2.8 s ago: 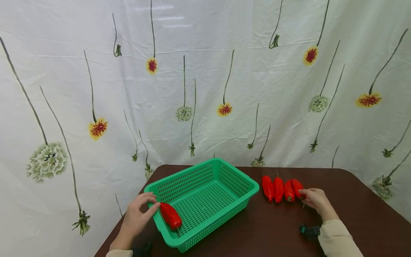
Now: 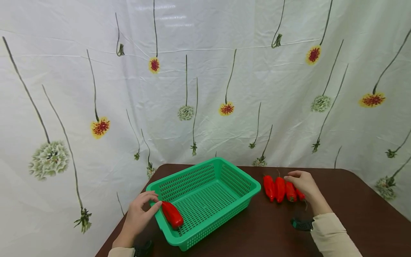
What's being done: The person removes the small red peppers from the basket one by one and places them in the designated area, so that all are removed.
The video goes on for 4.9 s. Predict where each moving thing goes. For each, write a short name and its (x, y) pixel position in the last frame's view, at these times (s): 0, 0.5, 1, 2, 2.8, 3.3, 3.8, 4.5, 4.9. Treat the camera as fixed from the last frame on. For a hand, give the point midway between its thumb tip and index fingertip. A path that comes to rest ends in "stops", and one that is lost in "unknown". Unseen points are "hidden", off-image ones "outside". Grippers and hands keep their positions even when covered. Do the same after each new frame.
right hand: (278, 175) (242, 171) (209, 173) (172, 191) (164, 202) (165, 210) (165, 216) (165, 213) (164, 208)

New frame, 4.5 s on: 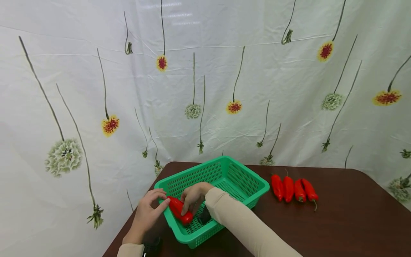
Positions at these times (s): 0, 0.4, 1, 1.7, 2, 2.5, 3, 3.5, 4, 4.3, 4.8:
small red pepper: (180, 211) (179, 205) (178, 197) (178, 181) (179, 175) (186, 171) (196, 169) (215, 167) (236, 163) (248, 165) (267, 161)
right hand: (174, 211) (172, 205) (172, 196) (171, 179) (172, 171) (179, 165) (190, 162) (208, 161) (230, 159) (243, 160) (262, 158)

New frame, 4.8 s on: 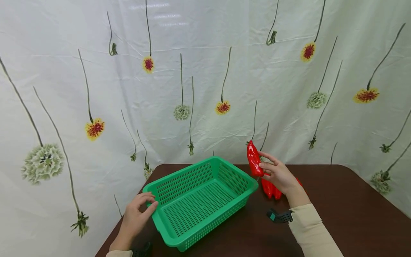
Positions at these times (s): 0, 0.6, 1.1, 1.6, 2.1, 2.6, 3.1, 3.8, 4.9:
small red pepper: (255, 160) (272, 159) (278, 161) (289, 163) (296, 165) (302, 171) (306, 177) (307, 183) (305, 186)
right hand: (250, 157) (267, 157) (273, 158) (284, 161) (292, 164) (297, 170) (302, 177) (304, 184) (301, 186)

